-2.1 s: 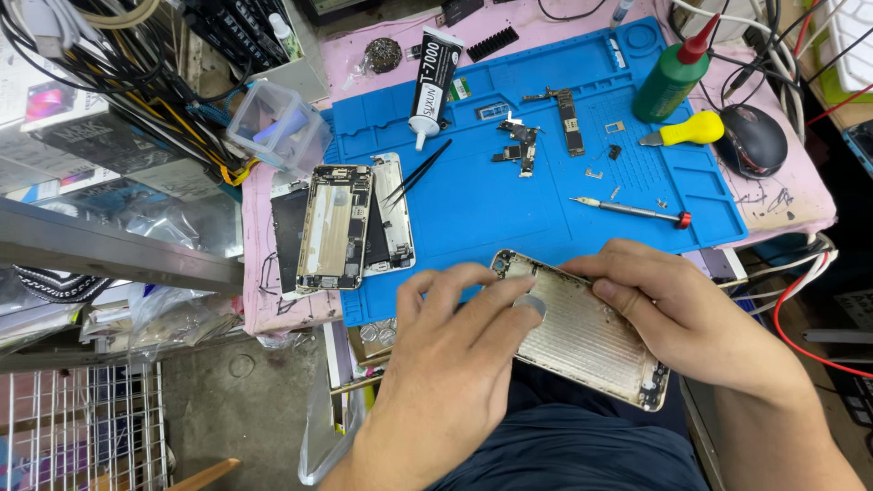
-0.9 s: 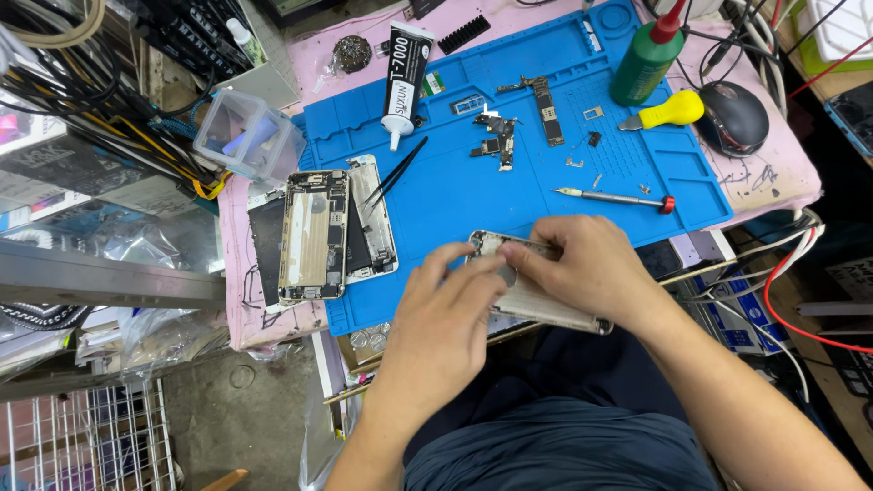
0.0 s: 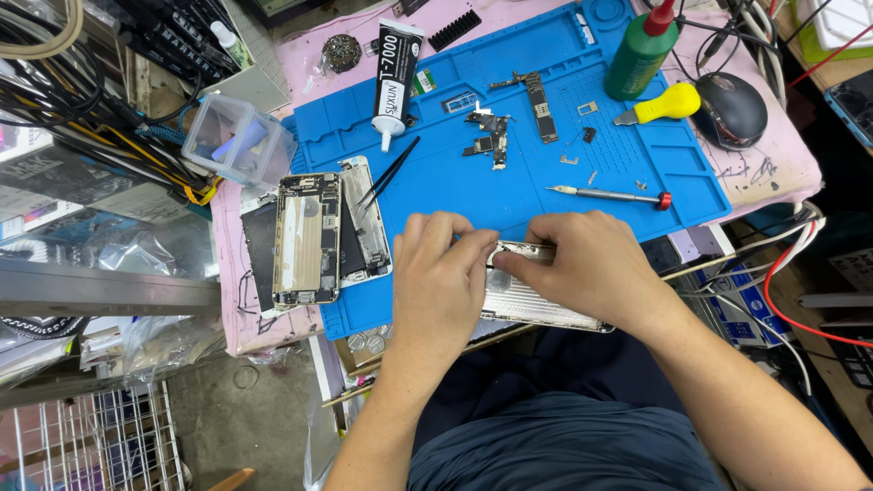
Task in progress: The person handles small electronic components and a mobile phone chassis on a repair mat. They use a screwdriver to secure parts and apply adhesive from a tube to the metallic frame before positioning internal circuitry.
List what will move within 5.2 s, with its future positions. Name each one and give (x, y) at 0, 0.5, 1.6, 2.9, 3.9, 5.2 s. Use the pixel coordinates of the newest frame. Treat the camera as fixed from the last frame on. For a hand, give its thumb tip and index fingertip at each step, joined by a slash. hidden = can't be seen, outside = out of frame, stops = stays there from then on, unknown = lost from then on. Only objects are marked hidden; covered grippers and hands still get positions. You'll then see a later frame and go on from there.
empty metal phone back housing: (540, 286) (535, 292) (540, 301) (545, 312) (545, 305) (537, 307)
left hand: (490, 248)/(494, 237) (489, 255)/(488, 247) (490, 263)/(481, 250) (494, 279)/(493, 272) (490, 284)/(495, 256) (497, 309)/(463, 244)
right hand: (500, 263)/(548, 267) (499, 271)/(543, 275) (499, 279)/(540, 278) (501, 292)/(543, 290) (515, 273)/(533, 281) (516, 272)/(526, 278)

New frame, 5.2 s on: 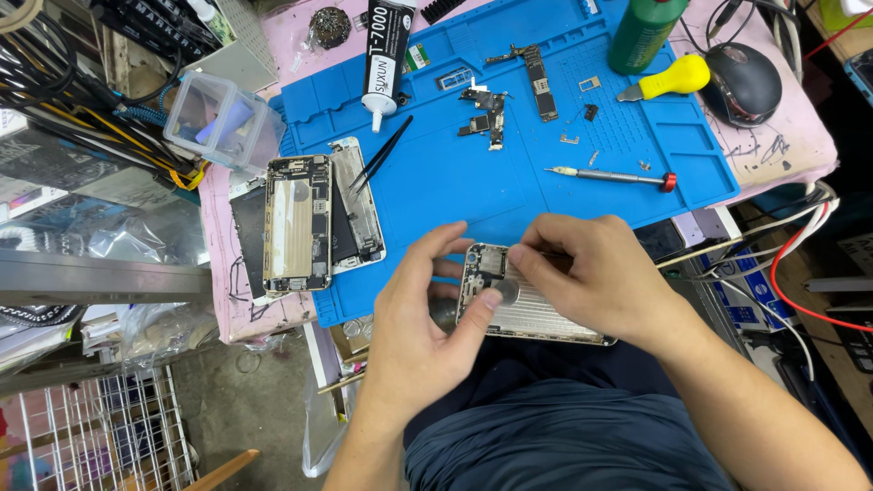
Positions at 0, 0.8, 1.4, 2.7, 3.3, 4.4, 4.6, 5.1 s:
empty metal phone back housing: (537, 295) (530, 299) (543, 308) (543, 311) (535, 284) (495, 224) (496, 221) (506, 226)
left hand: (496, 296)/(460, 228) (523, 310)/(503, 250) (496, 282)/(500, 249) (501, 268)/(498, 263) (460, 219)/(462, 199) (497, 269)/(473, 204) (495, 268)/(467, 201) (478, 259)/(455, 207)
right hand: (516, 257)/(527, 263) (534, 259)/(515, 240) (531, 260)/(517, 241) (524, 265)/(509, 243) (523, 239)/(512, 234) (489, 186)/(487, 185) (488, 187)/(488, 183) (647, 85)/(641, 64)

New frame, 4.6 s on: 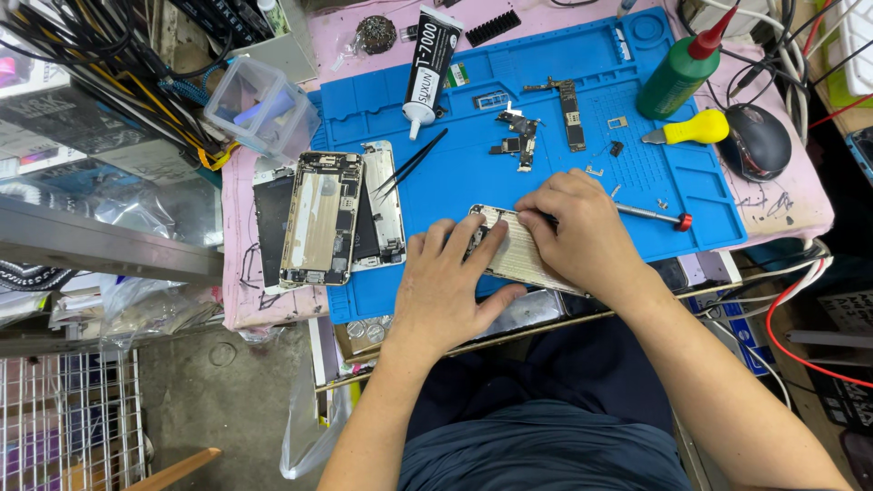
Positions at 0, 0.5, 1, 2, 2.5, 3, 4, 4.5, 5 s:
empty metal phone back housing: (529, 250) (545, 255) (552, 253) (542, 259) (542, 257) (535, 256) stops
tiny thin metal bracket: (615, 191) (615, 191) (615, 191) (602, 181) (595, 175) (536, 221) (519, 223) (525, 246) (536, 274)
left hand: (521, 295)/(501, 226) (507, 284)/(491, 231) (494, 267)/(484, 230) (485, 268)/(479, 234) (491, 251)/(491, 219) (520, 243)/(528, 226) (509, 235)/(508, 225) (515, 253)/(517, 238) (524, 281)/(520, 272)
right hand: (522, 216)/(522, 212) (684, 141)/(680, 121) (659, 174)/(652, 157) (629, 205)/(633, 196) (606, 200)/(611, 187) (555, 222)/(566, 200) (532, 241)/(532, 225) (533, 251)/(538, 240) (539, 282)/(551, 276)

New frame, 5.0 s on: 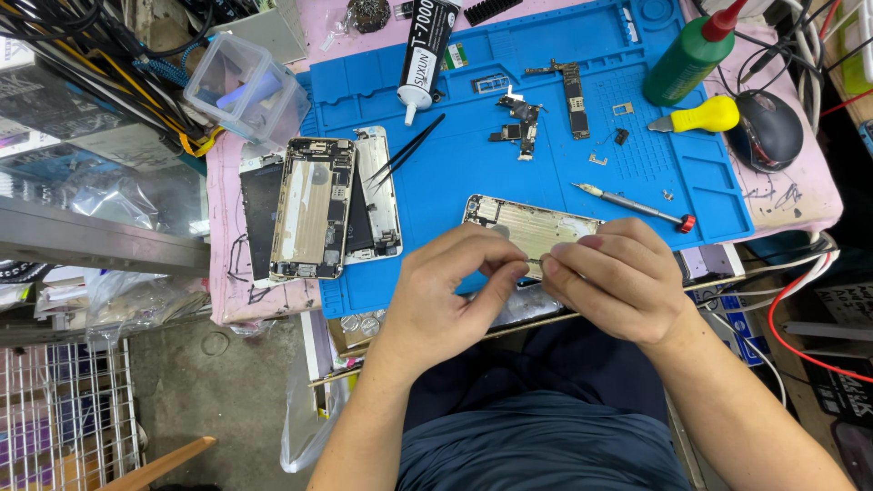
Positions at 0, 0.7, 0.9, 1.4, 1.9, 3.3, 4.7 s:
empty metal phone back housing: (531, 237) (528, 238) (525, 238) (527, 249) (580, 332) (614, 377) (599, 383)
tiny thin metal bracket: (533, 262) hidden hidden hidden hidden (557, 309) (544, 329)
left hand: (521, 269)/(517, 260) (477, 229)/(477, 213) (501, 242)/(478, 181) (506, 292)/(485, 204) (554, 384)/(508, 231) (592, 457)/(548, 290) (526, 350)/(530, 332)
right hand: (536, 270)/(549, 264) (543, 231)/(547, 221) (538, 222)/(542, 213) (531, 228)/(536, 220) (568, 289)/(562, 280) (578, 333)/(584, 321) (564, 345)/(561, 330)

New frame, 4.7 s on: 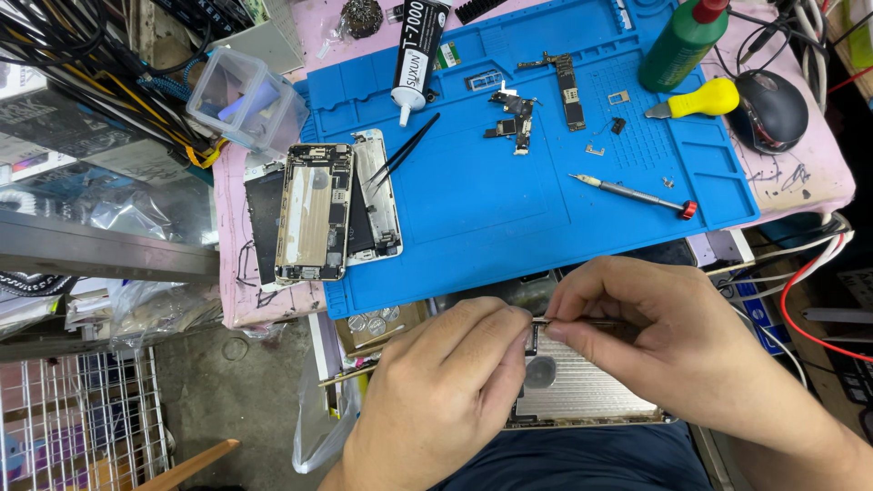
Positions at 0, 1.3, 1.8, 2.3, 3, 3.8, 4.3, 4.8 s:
empty metal phone back housing: (589, 371) (602, 381) (593, 382) (583, 382) (602, 381) (582, 366) (530, 254) (534, 246)
tiny thin metal bracket: (539, 321) (537, 325) (537, 333) (537, 341) (538, 326) hidden hidden hidden
left hand: (520, 342)/(522, 323) (525, 337)/(521, 321) (530, 344)/(524, 326) (526, 361)/(527, 337) (518, 345)/(529, 320) (505, 326)/(513, 311) (473, 221)/(474, 209) (478, 216)/(482, 208)
right hand: (561, 336)/(558, 321) (557, 337)/(547, 331) (550, 336)/(545, 333) (551, 345)/(545, 333) (551, 327)/(537, 321) (551, 342)/(535, 321) (531, 243)/(527, 231) (507, 233)/(509, 229)

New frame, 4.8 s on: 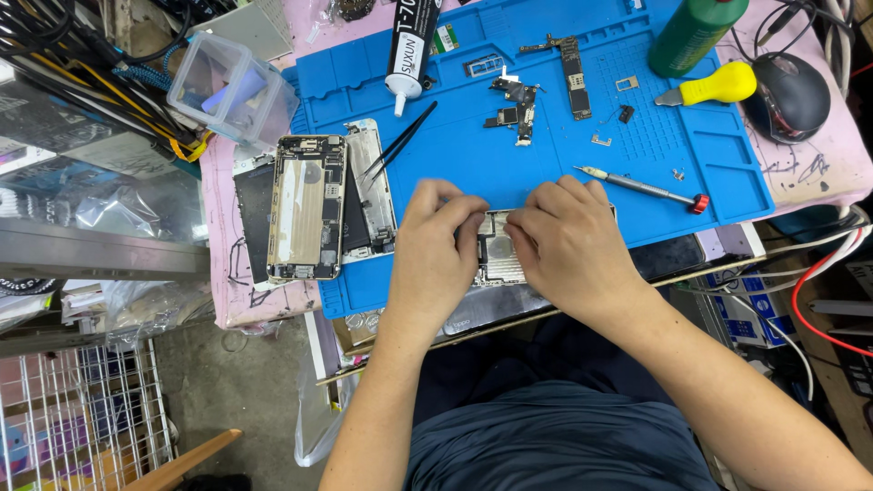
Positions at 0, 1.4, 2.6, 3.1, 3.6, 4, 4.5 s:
left hand: (480, 216)/(484, 207) (488, 230)/(488, 222) (486, 228)/(488, 216) (486, 229)/(490, 216) (487, 233)/(491, 222) (482, 226)/(480, 218) (485, 226)/(485, 216)
right hand: (510, 233)/(512, 228) (516, 227)/(520, 217) (508, 217)/(530, 187) (504, 219)/(525, 192) (506, 222)/(524, 198) (508, 229)/(510, 212) (507, 229)/(503, 222)

